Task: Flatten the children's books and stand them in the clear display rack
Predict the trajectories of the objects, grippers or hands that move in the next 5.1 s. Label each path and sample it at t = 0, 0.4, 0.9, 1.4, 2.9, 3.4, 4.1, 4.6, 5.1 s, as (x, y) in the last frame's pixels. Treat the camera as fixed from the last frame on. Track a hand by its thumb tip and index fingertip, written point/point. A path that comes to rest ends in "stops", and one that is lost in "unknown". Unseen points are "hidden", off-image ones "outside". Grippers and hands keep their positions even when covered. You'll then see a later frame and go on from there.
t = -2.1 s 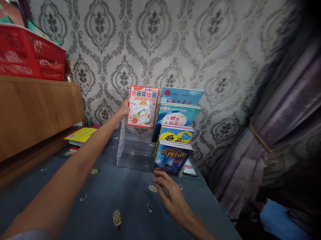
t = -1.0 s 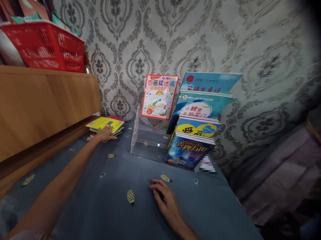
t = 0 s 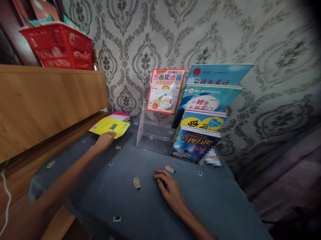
yellow children's workbook: (110, 127) (110, 153) (119, 161) (176, 207) (187, 219) (178, 212) (164, 217) (152, 210) (150, 206)
left hand: (113, 138)/(116, 136) (111, 161)/(113, 158) (107, 150)/(106, 143) (134, 170)/(130, 161) (139, 175)/(142, 165) (139, 174)/(141, 165) (133, 174)/(137, 166) (132, 174)/(137, 167) (129, 172)/(137, 166)
right hand: (159, 179)/(153, 179) (158, 180)/(151, 179) (158, 180)/(151, 178) (157, 182)/(151, 178) (153, 188)/(154, 172) (173, 189)/(172, 176) (149, 208)/(143, 201) (124, 212)/(121, 203) (132, 189)/(128, 184)

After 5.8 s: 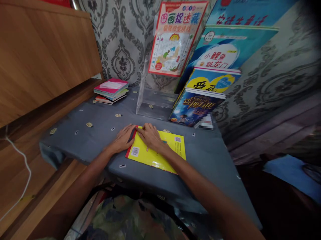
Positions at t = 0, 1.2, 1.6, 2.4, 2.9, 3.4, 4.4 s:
left hand: (133, 138)/(137, 126) (139, 135)/(140, 128) (139, 135)/(141, 129) (177, 150)/(183, 147) (176, 165)/(189, 170) (181, 178)/(187, 178) (176, 167)/(178, 165)
right hand: (138, 133)/(136, 130) (173, 140)/(172, 139) (183, 141)/(177, 139) stops

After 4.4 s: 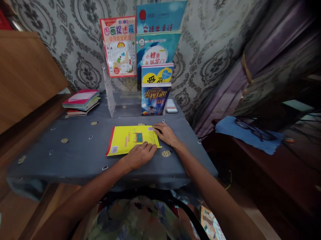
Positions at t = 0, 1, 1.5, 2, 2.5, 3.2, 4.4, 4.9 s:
yellow children's workbook: (133, 139) (131, 133) (119, 121) (121, 140) (119, 137) (119, 136) (123, 137) (122, 138)
left hand: (151, 151)/(153, 150) (137, 124)/(139, 128) (113, 94)/(116, 100) (125, 119)/(127, 120) (141, 138)/(137, 136) (138, 133)/(138, 139) (118, 152)/(121, 145) (120, 162)/(123, 155)
right hand: (154, 129)/(150, 128) (156, 123)/(149, 132) (148, 114)/(147, 116) (138, 133)/(143, 135) (141, 127)/(145, 133) (145, 127)/(144, 130) (146, 126)/(144, 125) (146, 125)/(143, 125)

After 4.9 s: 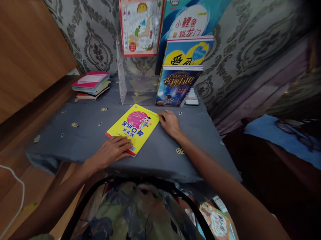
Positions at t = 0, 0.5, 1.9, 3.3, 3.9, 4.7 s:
left hand: (130, 154)/(133, 146) (128, 146)/(130, 150) (133, 117)/(133, 116) (148, 156)/(161, 156) (139, 137)/(146, 137) (126, 120)/(128, 118)
right hand: (160, 117)/(156, 116) (145, 133)/(142, 133) (141, 126)/(138, 122) (150, 120)/(151, 113) (150, 147)/(148, 132) (150, 152)/(149, 131)

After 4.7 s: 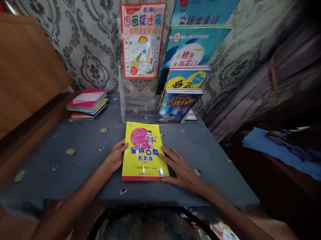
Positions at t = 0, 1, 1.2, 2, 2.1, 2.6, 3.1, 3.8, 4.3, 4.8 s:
yellow children's workbook: (144, 150) (142, 151) (141, 149) (142, 149) (143, 149) (143, 148) (144, 149) (144, 128) (152, 168) (151, 166)
left hand: (131, 145)/(133, 140) (128, 141)/(130, 139) (127, 140)/(130, 138) (125, 141)/(129, 136) (126, 144)/(129, 135) (126, 151)/(129, 133) (126, 151)/(130, 133) (125, 139)/(127, 132) (141, 165)/(143, 165) (142, 168)/(144, 152)
right hand: (161, 179)/(156, 154) (162, 179)/(158, 152) (162, 176)/(157, 151) (165, 167)/(158, 154) (165, 167)/(159, 154) (164, 162)/(159, 154) (165, 162)/(159, 155) (165, 147)/(160, 144) (163, 148)/(155, 147) (166, 146)/(155, 139)

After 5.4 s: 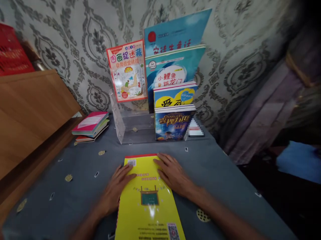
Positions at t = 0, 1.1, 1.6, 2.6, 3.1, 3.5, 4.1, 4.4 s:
yellow children's workbook: (148, 197) (144, 163) (144, 179) stops
left hand: (132, 195)/(137, 176) (124, 164)/(125, 163) (125, 177)/(124, 172) (165, 198)/(172, 188) (139, 158)/(141, 152) stops
right hand: (159, 169)/(152, 162) (177, 153)/(157, 158) (156, 171)/(158, 171) (163, 160)/(161, 162) (154, 171)/(149, 162) (157, 161)/(155, 152) (158, 185)/(155, 169) (162, 213)/(157, 183)

